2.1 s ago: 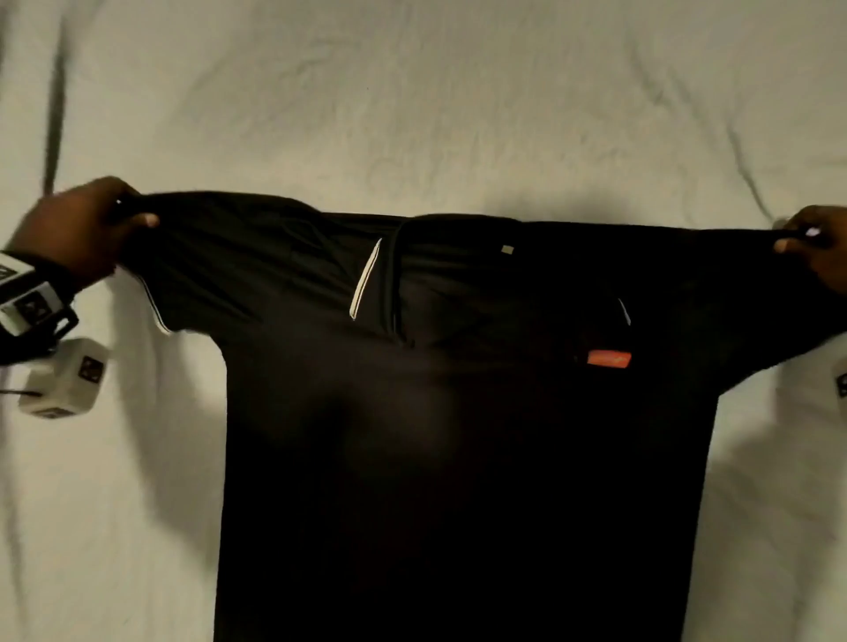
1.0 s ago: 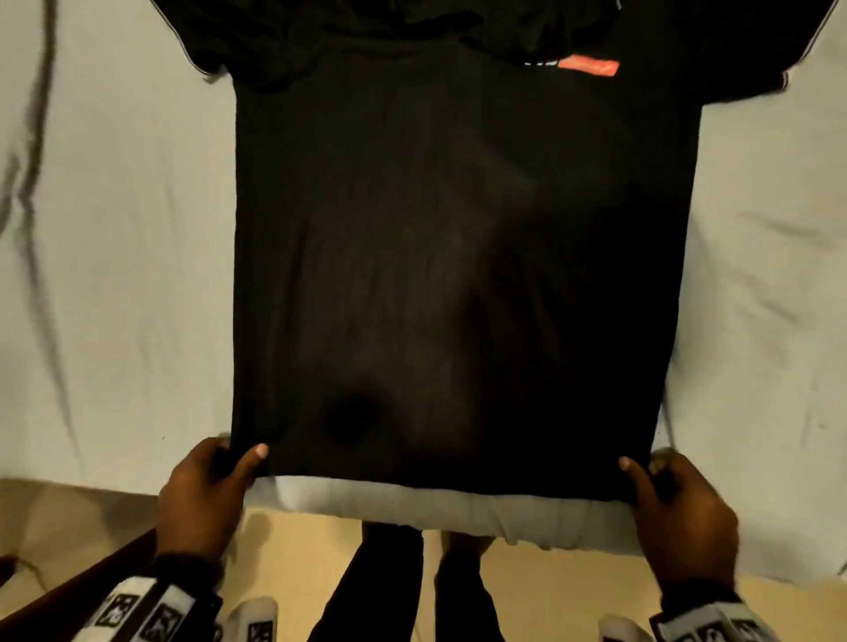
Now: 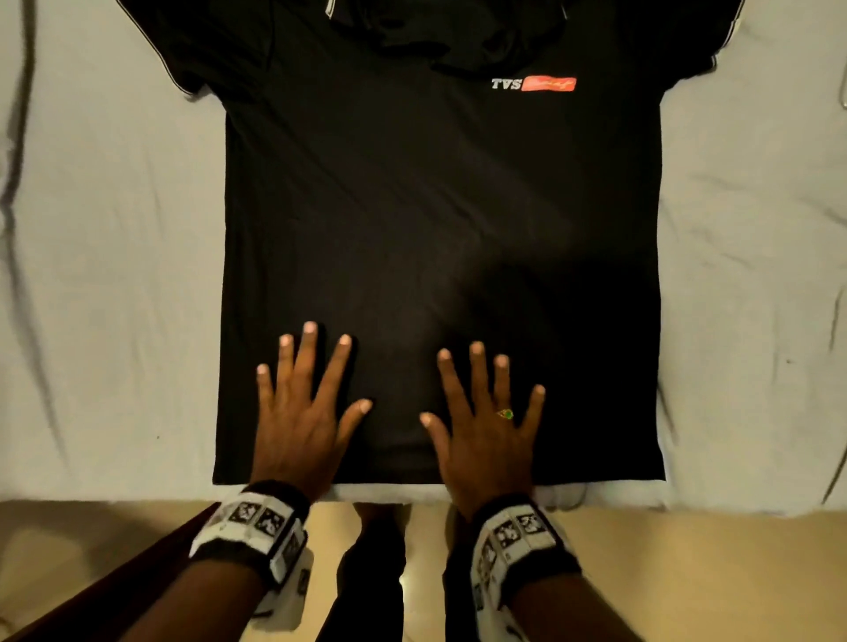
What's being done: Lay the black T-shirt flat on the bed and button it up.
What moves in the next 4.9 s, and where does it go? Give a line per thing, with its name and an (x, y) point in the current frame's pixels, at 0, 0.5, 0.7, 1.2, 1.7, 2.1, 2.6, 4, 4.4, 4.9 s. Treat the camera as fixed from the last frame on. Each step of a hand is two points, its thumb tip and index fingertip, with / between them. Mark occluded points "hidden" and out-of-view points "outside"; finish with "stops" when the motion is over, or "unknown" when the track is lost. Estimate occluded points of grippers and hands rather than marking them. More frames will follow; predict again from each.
black polo T-shirt: (441, 218) (440, 219) (438, 211) (434, 207) (429, 213) (431, 225) (438, 203) (338, 166) (401, 152) (458, 186)
left hand: (362, 403)/(336, 347) (327, 351)/(287, 296) (390, 287)/(386, 233) (367, 275)/(345, 222) (299, 238)/(293, 212) (311, 148)/(295, 93) (311, 144)/(285, 87) (140, 94)/(144, 110) (186, 58)/(164, 49) (559, 6)/outside
right hand: (431, 414)/(453, 357) (499, 346)/(547, 299) (391, 304)/(398, 248) (431, 293)/(459, 231) (524, 250)/(569, 207) (494, 144)/(511, 90) (540, 123)/(560, 83) outside outside outside/(740, 21)

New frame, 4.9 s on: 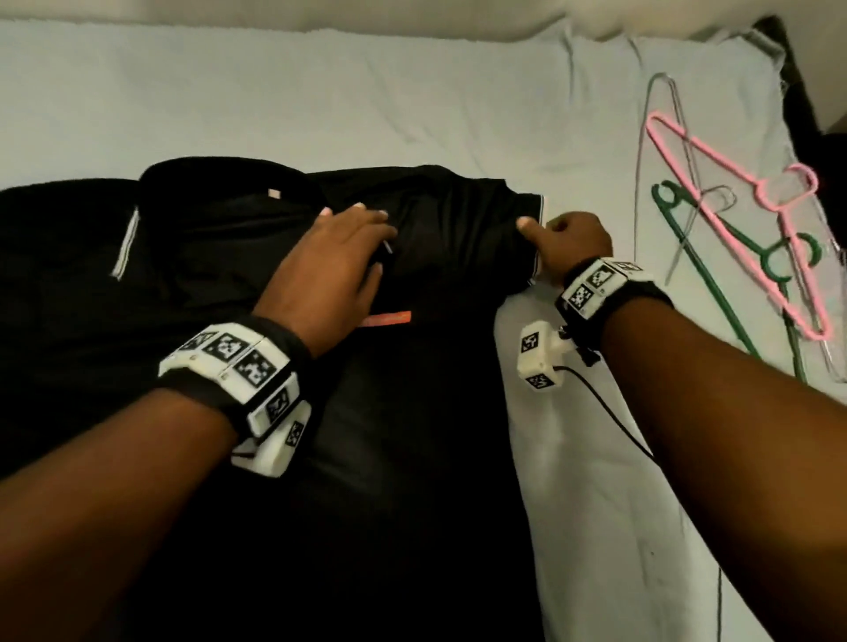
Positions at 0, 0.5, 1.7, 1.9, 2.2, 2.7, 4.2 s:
black polo T-shirt: (298, 457) (312, 437) (288, 416) (288, 416) (302, 440) (301, 426) (289, 427)
silver wire hanger: (672, 189) (672, 189) (692, 163) (620, 130) (436, 170) (296, 198) (229, 183)
left hand: (374, 273)/(392, 239) (434, 248)/(419, 192) (461, 395)/(448, 333) (309, 363)/(296, 308) (143, 270)/(127, 241) (123, 199)/(120, 229) (192, 191)/(207, 178)
right hand: (522, 221)/(544, 253) (567, 262)/(579, 250) (730, 257)/(725, 243) (724, 205)/(702, 197) (548, 159)/(544, 171) (402, 177)/(386, 184) (296, 187)/(278, 168)

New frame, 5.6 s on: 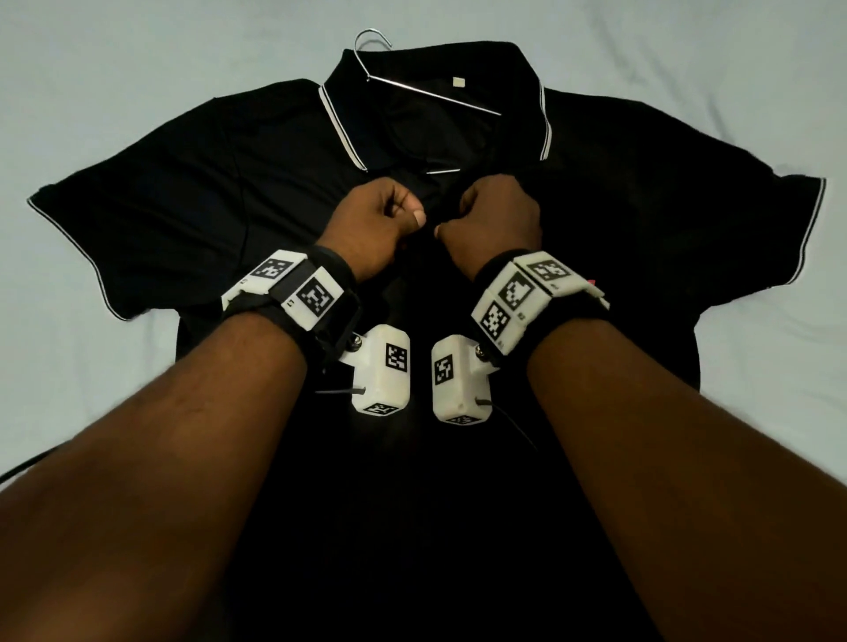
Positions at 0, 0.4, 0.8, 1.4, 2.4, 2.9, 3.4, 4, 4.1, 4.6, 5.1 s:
left hand: (419, 217)/(417, 217) (415, 213)/(415, 221) (421, 214)/(424, 220) (437, 205)/(424, 220) (410, 212)/(417, 223) (398, 172)/(404, 149) (418, 153)/(434, 121) (405, 146)/(429, 132) (408, 140)/(428, 124) (423, 138)/(457, 84) (421, 158)/(459, 87)
right hand: (441, 217)/(455, 212) (434, 208)/(448, 224) (432, 217)/(435, 214) (432, 233)/(416, 233) (436, 211)/(433, 223) (488, 196)/(477, 207) (459, 172)/(460, 187) (449, 154)/(451, 157) (435, 158)/(444, 165) (426, 164)/(436, 166) (425, 162)/(435, 161)

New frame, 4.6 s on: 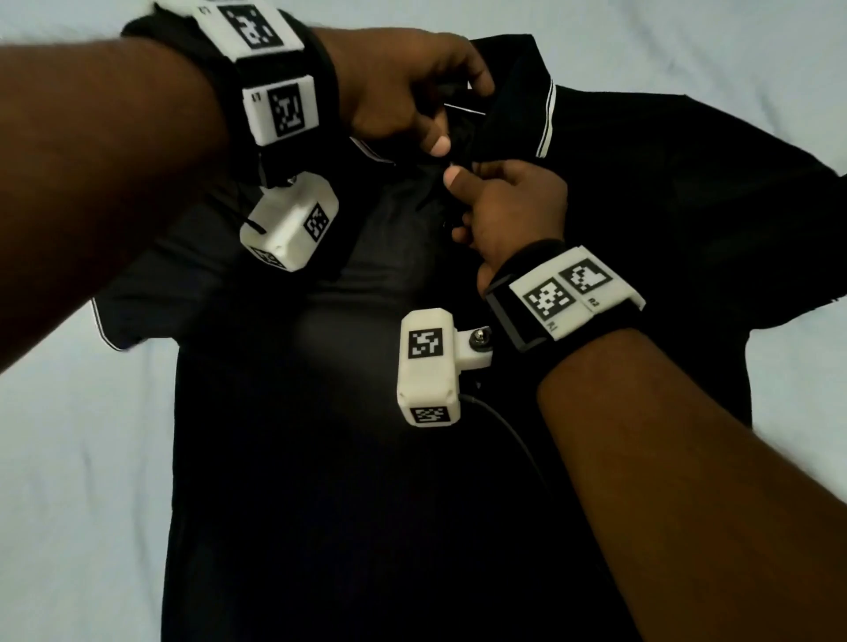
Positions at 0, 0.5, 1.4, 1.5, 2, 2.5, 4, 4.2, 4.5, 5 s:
black polo T-shirt: (453, 424) (458, 421) (458, 417) (458, 419) (454, 422) (452, 424) hidden (459, 445) (452, 420) (469, 456)
left hand: (442, 146)/(478, 85) (439, 168)/(481, 89) (462, 156)/(474, 138) (463, 150)/(474, 133) (453, 159)/(463, 124) (454, 138)/(429, 168) unknown
right hand: (445, 174)/(457, 177) (444, 173)/(455, 172) (484, 163)/(469, 161) (480, 158)/(474, 158) (463, 161)/(461, 172) (452, 154)/(460, 178) unknown

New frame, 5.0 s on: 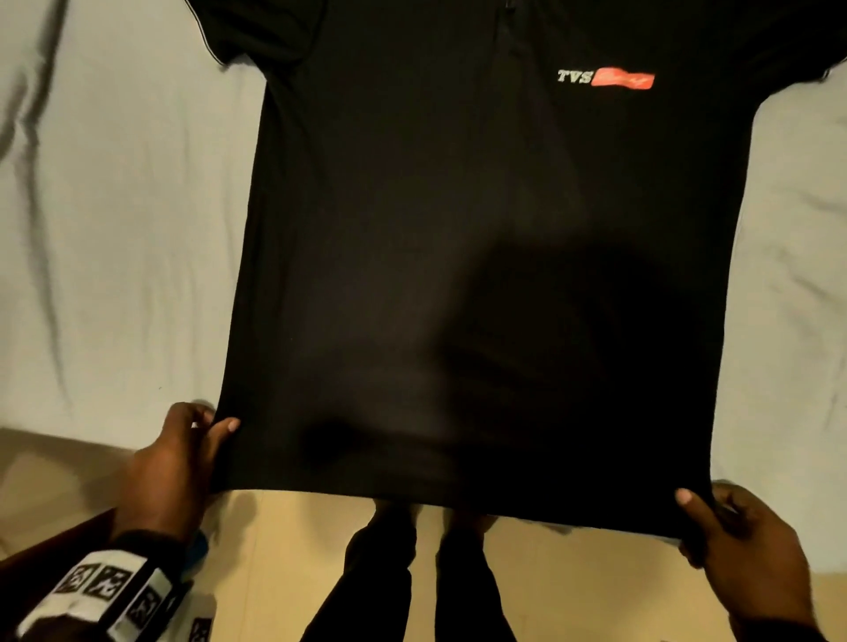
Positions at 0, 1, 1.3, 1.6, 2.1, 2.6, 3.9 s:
left hand: (234, 425)/(215, 422) (367, 405)/(345, 341) (309, 396)/(264, 344) (425, 314)/(428, 251) (341, 292)/(324, 234) (320, 256)/(298, 198) (327, 9)/outside
right hand: (677, 488)/(679, 511) (497, 444)/(531, 383) (589, 438)/(645, 401) (427, 326)/(445, 263) (574, 331)/(627, 282) (628, 286)/(669, 240) outside

